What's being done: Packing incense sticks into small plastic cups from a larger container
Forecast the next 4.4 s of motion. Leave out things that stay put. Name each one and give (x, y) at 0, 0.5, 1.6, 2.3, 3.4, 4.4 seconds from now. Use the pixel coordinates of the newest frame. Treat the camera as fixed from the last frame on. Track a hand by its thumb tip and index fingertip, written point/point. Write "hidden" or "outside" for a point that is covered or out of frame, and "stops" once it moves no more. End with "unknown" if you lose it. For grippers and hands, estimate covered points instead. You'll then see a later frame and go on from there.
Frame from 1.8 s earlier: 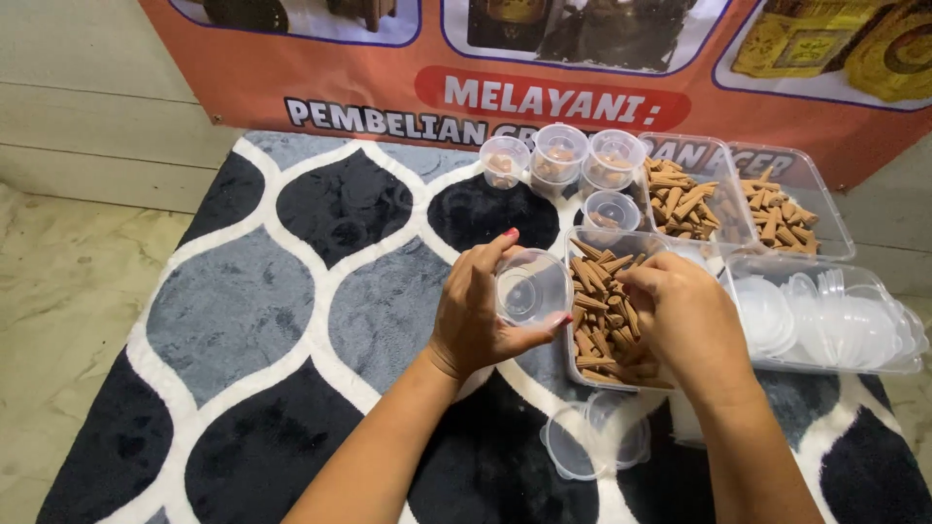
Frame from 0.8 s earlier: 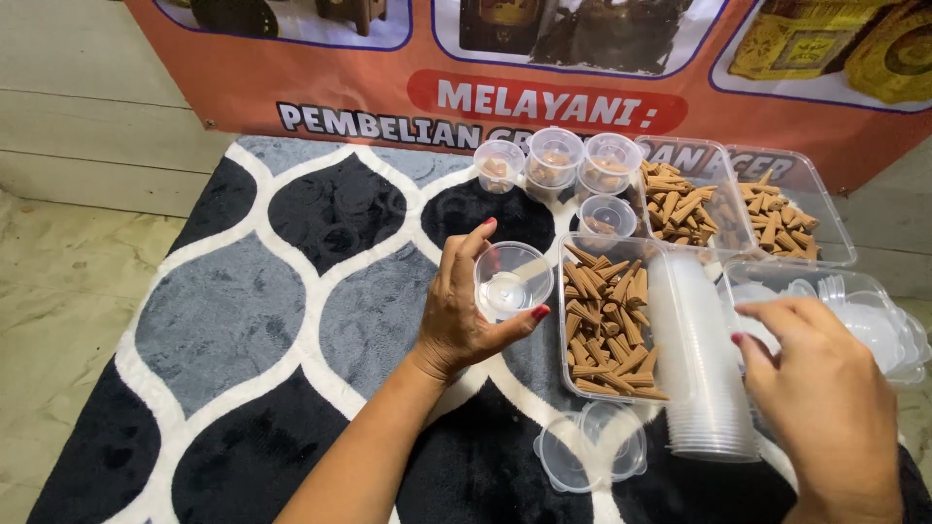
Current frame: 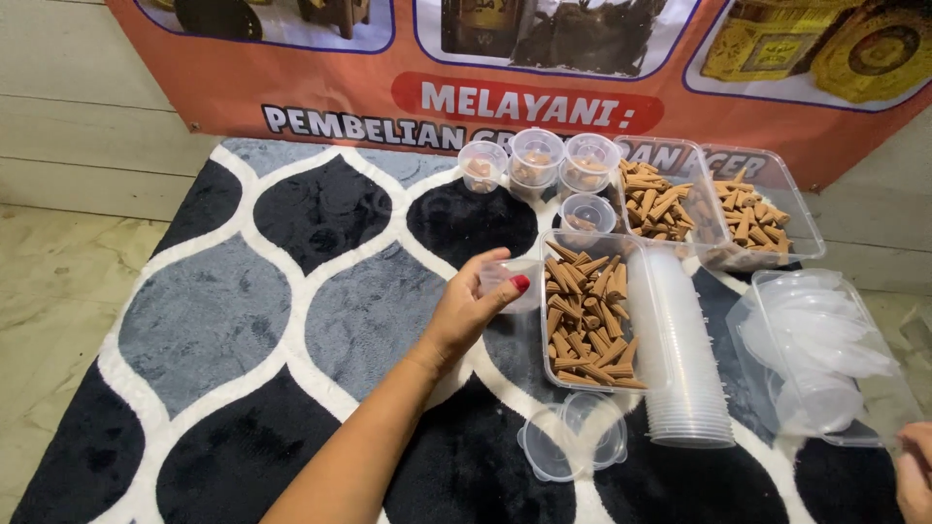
small clear plastic cup: (511, 285) (522, 296) (572, 322) (521, 311) (538, 333) (533, 336)
clear tub of incense cones: (609, 313) (609, 313) (677, 330) (658, 322) stops
long stack of clear cups: (676, 346) (676, 346) (746, 349) (730, 337) stops
brown incense cone: hidden hidden hidden hidden (647, 279) (530, 327)
left hand: (519, 282)/(503, 248) (528, 288)/(539, 280) (585, 321)/(568, 290) (544, 352)/(510, 283) (550, 372)/(533, 299) (550, 374)/(533, 299)

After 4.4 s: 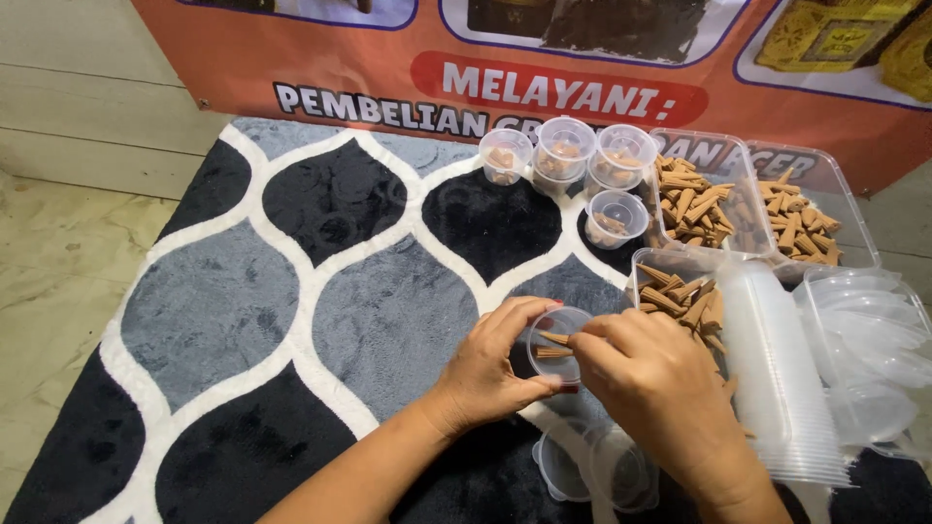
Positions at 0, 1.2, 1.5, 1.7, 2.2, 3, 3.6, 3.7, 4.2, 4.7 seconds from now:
brown incense cone: hidden hidden (633, 310) (568, 341) (553, 343) (555, 338) (559, 340) (559, 341) hidden hidden
brown incense cone: hidden hidden hidden hidden hidden hidden (663, 308) (609, 321) (555, 358) (553, 359)
right hand: (586, 347)/(582, 351) (667, 351)/(680, 343) (643, 327)/(647, 322) (594, 342)/(587, 354) (583, 356)/(574, 355) (652, 359)/(647, 341) (683, 325)/(672, 311) (635, 335)/(632, 315) (616, 336)/(619, 325) (670, 331)/(656, 320)

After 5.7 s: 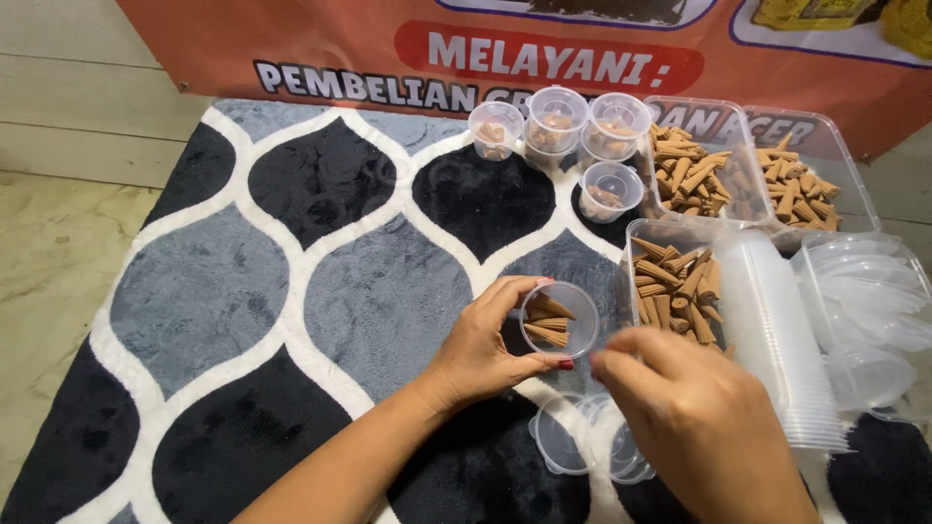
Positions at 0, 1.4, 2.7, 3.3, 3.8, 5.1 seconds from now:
small clear plastic cup: (558, 320) (518, 288) (520, 299) (522, 302) (530, 298) (512, 300)
round clear plastic lid: (613, 440) (516, 284) (523, 293) (524, 298) (532, 295) (514, 296)
left hand: (570, 367)/(552, 282) (525, 318)/(508, 253) (517, 300)/(516, 261) (515, 298)/(517, 267) (505, 267)/(519, 257) (514, 293)/(505, 261)
right hand: (609, 375)/(599, 371) (538, 327)/(529, 317) (537, 297)/(535, 265) (537, 298)/(536, 272) (544, 290)/(562, 259) (538, 302)/(551, 298)

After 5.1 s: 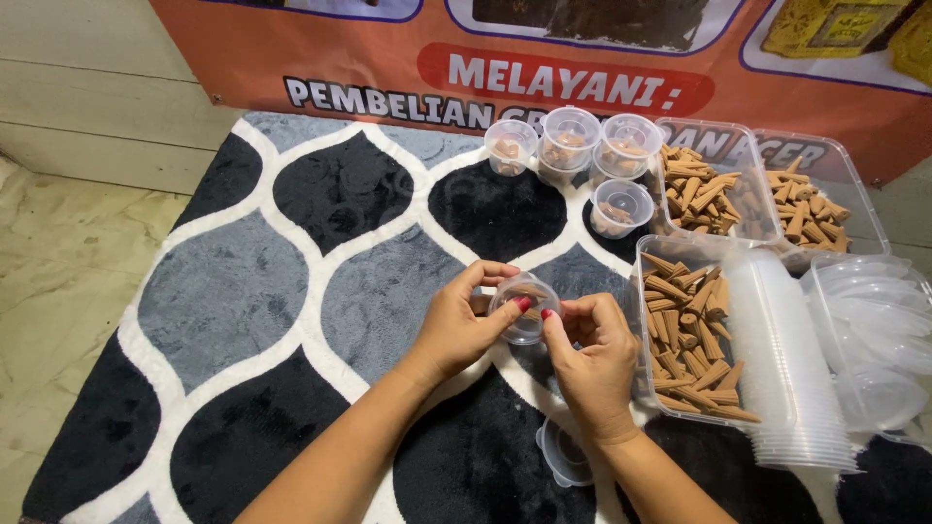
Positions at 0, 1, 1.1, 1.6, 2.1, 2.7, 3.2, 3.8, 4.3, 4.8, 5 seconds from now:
small clear plastic cup: (524, 310) (539, 301) (541, 301) (528, 306) (541, 328) (542, 321) (534, 319) stops
round clear plastic lid: (526, 306) (542, 298) (544, 298) (530, 303) (547, 327) (548, 320) (542, 317) (537, 316) (542, 312) (544, 309) (534, 317)
left hand: (526, 303)/(518, 272) (529, 315)/(529, 267) (536, 337)/(532, 265) (536, 347)/(520, 268) (539, 378)/(538, 292) (539, 361)/(528, 281) (527, 367)/(535, 286) (529, 341)/(528, 288) (522, 337)/(528, 284) (501, 322)/(526, 277) (495, 319)/(524, 276)
right hand: (550, 312)/(562, 309) (565, 302)/(579, 279) (562, 302)/(575, 281) (561, 312)/(558, 316) (528, 326)/(558, 297) (541, 313)/(567, 288) (568, 301)/(569, 305) (565, 295)/(566, 294) (580, 291)/(574, 293) (585, 290)/(579, 292) (561, 294)/(561, 296)

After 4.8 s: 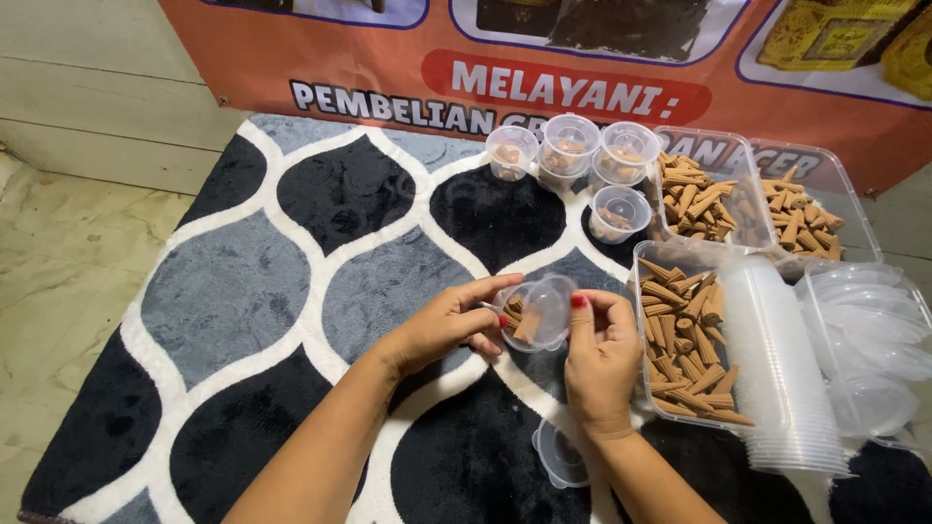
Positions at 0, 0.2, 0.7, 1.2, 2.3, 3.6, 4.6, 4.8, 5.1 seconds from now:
small clear plastic cup: (524, 316) (526, 319) (525, 318) (517, 324) (533, 300) (534, 305) (533, 309) (539, 301) (532, 314)
round clear plastic lid: (542, 311) (532, 319) (528, 317) (519, 321) (535, 296) (537, 303) (534, 306) (542, 298) (534, 311)
left hand: (499, 324)/(524, 280) (493, 321)/(523, 279) (507, 311)/(528, 285) (512, 295)/(516, 289) (516, 306)/(506, 274) (509, 287)/(521, 275) (511, 298)/(523, 278) (514, 312)/(510, 279) (510, 302)/(520, 284)
right hand: (582, 292)/(576, 295) (559, 296)/(559, 299) (554, 296)/(555, 297) (539, 303)/(544, 293) (554, 304)/(563, 296) (540, 317)/(553, 284) (537, 321)/(553, 290) (543, 315)/(563, 295) (548, 308)/(556, 301)

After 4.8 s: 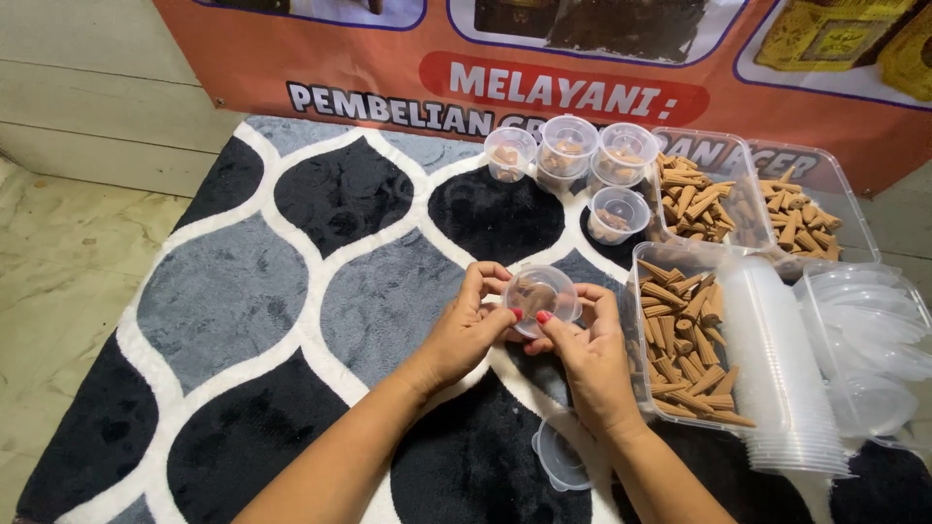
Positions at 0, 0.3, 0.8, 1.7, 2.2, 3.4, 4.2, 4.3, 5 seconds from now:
small clear plastic cup: (539, 303) (532, 316) (540, 313) (544, 311) (541, 310) (523, 318) (544, 314) (542, 312) (539, 303)
round clear plastic lid: (542, 300) (533, 313) (542, 310) (546, 308) (542, 307) (523, 313) (545, 311) (543, 309) (541, 298)
left hand: (514, 313)/(510, 281) (509, 303)/(519, 286) (518, 320)/(527, 281) (522, 321)/(523, 282) (526, 319)/(520, 280) (525, 299)/(516, 285) (539, 324)/(516, 294) (534, 316)/(516, 288) (516, 319)/(508, 284)
right hand: (543, 317)/(563, 297) (548, 310)/(555, 302) (544, 316)/(565, 291) (548, 313)/(570, 289) (540, 313)/(564, 287) (532, 331)/(536, 294) (576, 294)/(552, 275) (573, 295)/(553, 275) (534, 318)/(565, 286)

